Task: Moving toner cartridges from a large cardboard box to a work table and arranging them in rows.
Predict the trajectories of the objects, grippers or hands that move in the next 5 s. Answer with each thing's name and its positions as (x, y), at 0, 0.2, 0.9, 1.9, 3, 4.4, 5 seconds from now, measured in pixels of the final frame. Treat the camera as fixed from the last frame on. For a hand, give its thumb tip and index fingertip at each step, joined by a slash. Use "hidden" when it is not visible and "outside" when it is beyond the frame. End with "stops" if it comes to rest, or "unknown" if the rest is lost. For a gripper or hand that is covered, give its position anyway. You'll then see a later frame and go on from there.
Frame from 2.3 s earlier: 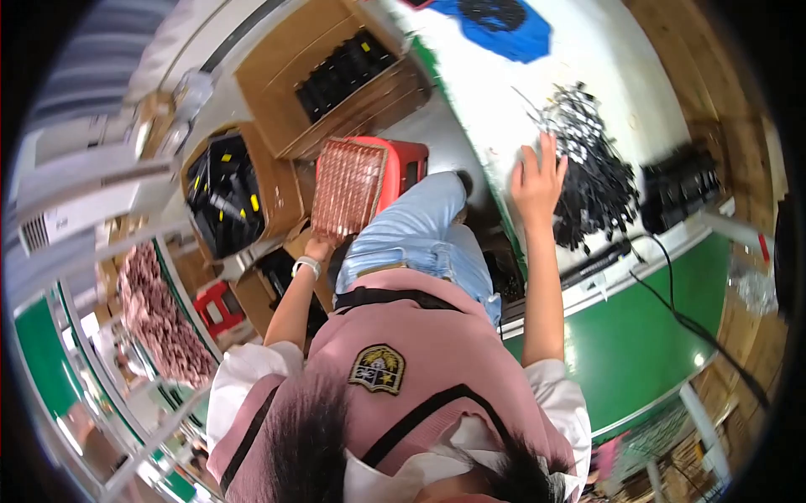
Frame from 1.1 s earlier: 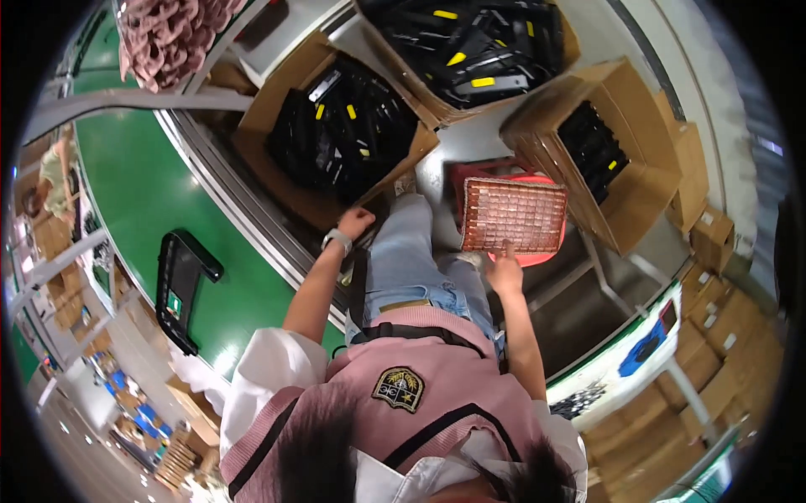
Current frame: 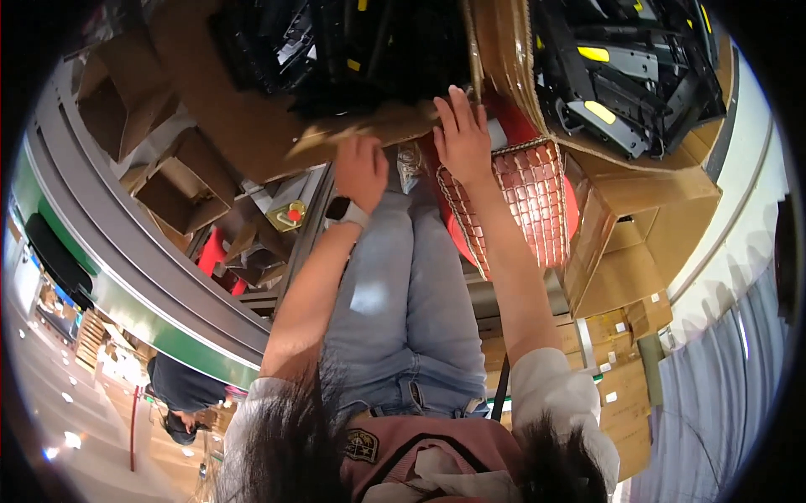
red plastic stool: (516, 195) (502, 188) (482, 170) (519, 189) (489, 171) (434, 150) (434, 150)
brown woven seat mat: (510, 207) (518, 212) (520, 238) (515, 212) (516, 212) (446, 186) (446, 186)
bunch of black toner cartridges: hidden hidden hidden hidden hidden (346, 38) (362, 9)
left hand: (385, 150)/(374, 140) (426, 175)/(426, 177) (449, 187)/(424, 167) (480, 193)/(463, 161) (491, 204)/(467, 174) (343, 58)/(302, 42) (350, 13)/(322, 5)
right hand: (438, 126)/(440, 99) (453, 169)/(457, 149) (510, 214)/(528, 200) (516, 243)/(541, 258) (536, 173)/(550, 164) (351, 67)/(392, 53) (349, 27)/(377, 16)

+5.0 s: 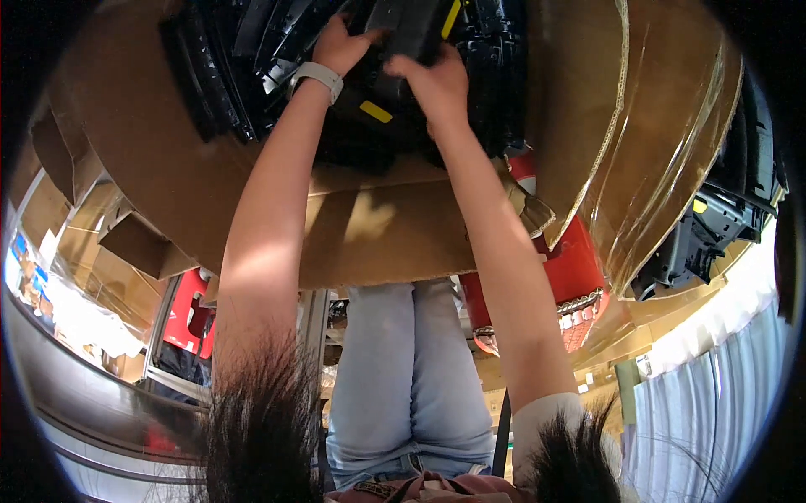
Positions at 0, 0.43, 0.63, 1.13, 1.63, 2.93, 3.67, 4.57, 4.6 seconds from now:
bunch of black toner cartridges: (409, 31) (405, 16) (431, 17) (398, 17) (332, 65) (467, 87) (452, 75) (462, 101) (461, 102)
left hand: (390, 34)/(346, 11) (400, 29)/(353, 9) (424, 34)/(385, 9) (408, 30)/(385, 6) (349, 111)/(324, 71) (462, 100)/(397, 85) (460, 103)/(396, 90) stops
right hand: (394, 63)/(429, 47) (428, 13)/(458, 12) (447, 12)/(463, 8) outside (325, 80)/(373, 39) (513, 74)/(521, 92) (476, 59)/(483, 45) (437, 49)/(463, 27) (436, 50)/(462, 28)

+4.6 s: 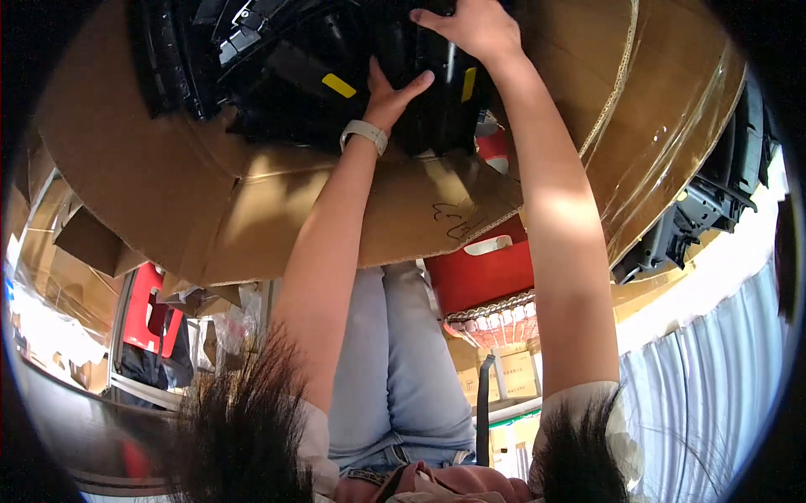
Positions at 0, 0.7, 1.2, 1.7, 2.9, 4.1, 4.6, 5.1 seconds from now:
bunch of black toner cartridges: (438, 75) (444, 81) (441, 80) (445, 75) (422, 84) outside outside (457, 466)
left hand: (433, 78)/(374, 60) (454, 97)/(372, 61) (446, 94)/(369, 62) (441, 93)/(376, 55) (394, 84)/(364, 60) outside/(516, 475) (523, 496)/(515, 468) (478, 463)/(469, 455)
right hand: (420, 17)/outside (510, 43)/(484, 51) (502, 40)/(476, 56) (492, 40)/(471, 52) (467, 43)/(445, 56) outside (467, 502)/(471, 475) (444, 466)/(450, 460)

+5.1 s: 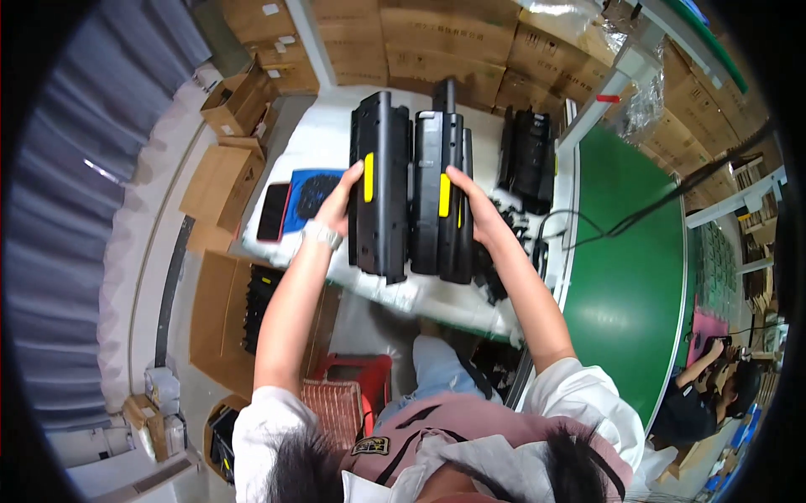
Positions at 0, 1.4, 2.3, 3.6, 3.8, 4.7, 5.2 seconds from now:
red plastic stool: (356, 390) (356, 390) (335, 408) (361, 371) (360, 371) (380, 416) (380, 416)
brown woven seat mat: (332, 410) (332, 410) (330, 411) (348, 384) (351, 373) (331, 478) hidden
bunch of black toner cartridges: (411, 189) (485, 149) (445, 158) hidden hidden hidden hidden
left hand: (359, 164)/(383, 170) (460, 110)/(436, 112) (308, 407)/(309, 403) (369, 401)/(375, 399) (363, 441)/(366, 439) (416, 483)/(423, 492) (421, 486)/(421, 501)
right hand: (450, 170)/(431, 180) (559, 165)/(579, 160) (456, 158)/(466, 140) (334, 384)/(319, 392) (335, 380)/(320, 388) (390, 496)/(390, 493) (400, 500)/(384, 491)

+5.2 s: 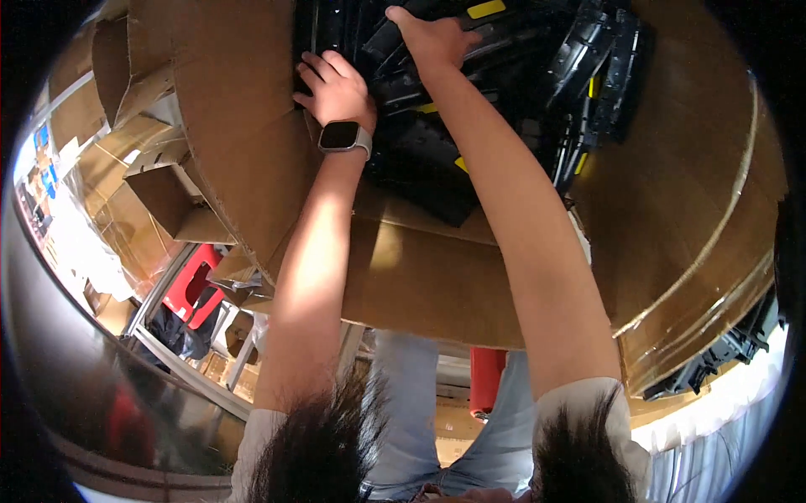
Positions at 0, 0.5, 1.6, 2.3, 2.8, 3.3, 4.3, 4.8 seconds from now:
bunch of black toner cartridges: (327, 31) (325, 45) (449, 77) (480, 114) (581, 101) (592, 100) (589, 89) (579, 118)
left hand: (358, 87)/(325, 51) (352, 87)/(317, 77) (466, 110)/(412, 78) (488, 123)/(435, 82) (574, 99)/(528, 45) (603, 92)/(570, 63) (598, 107)/(555, 62) (573, 140)/(537, 99)
right hand: (395, 12)/(464, 13) (391, 2)/(470, 11) (446, 83)/(491, 46) (485, 137)/(524, 90) (586, 109)/(601, 91) (591, 98)/(611, 85) (596, 95)/(609, 93) (595, 134)/(608, 113)

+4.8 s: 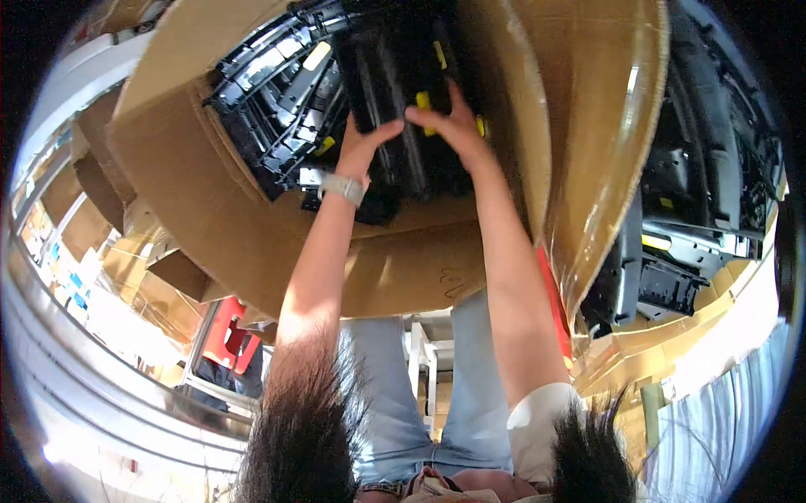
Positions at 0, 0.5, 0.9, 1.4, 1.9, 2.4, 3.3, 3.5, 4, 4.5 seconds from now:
red plastic stool: (554, 308) (554, 308) (554, 308) (554, 308) (554, 308) (554, 308) (554, 308) (554, 308) (525, 385) (503, 459)
brown woven seat mat: hidden (530, 363) (530, 363) (530, 363) (530, 363) (530, 363) (530, 363) (530, 363) (531, 416) (520, 474)
bunch of black toner cartridges: (405, 107) (429, 431) outside outside outside (514, 490) (521, 467) (518, 466) (518, 466) hidden
left hand: (405, 128)/(381, 108) (432, 475)/(389, 402) outside outside outside (516, 494)/(520, 482) (522, 471)/(536, 458) (527, 485)/(534, 479) (495, 431)/(502, 428) (373, 354)/(368, 343)
right hand: (412, 116)/(450, 80) (451, 486)/(521, 397) outside outside outside (513, 490)/(504, 480) (505, 479)/(504, 479) (513, 486)/(514, 487) (506, 489)/(532, 485) (441, 450)/(459, 440)

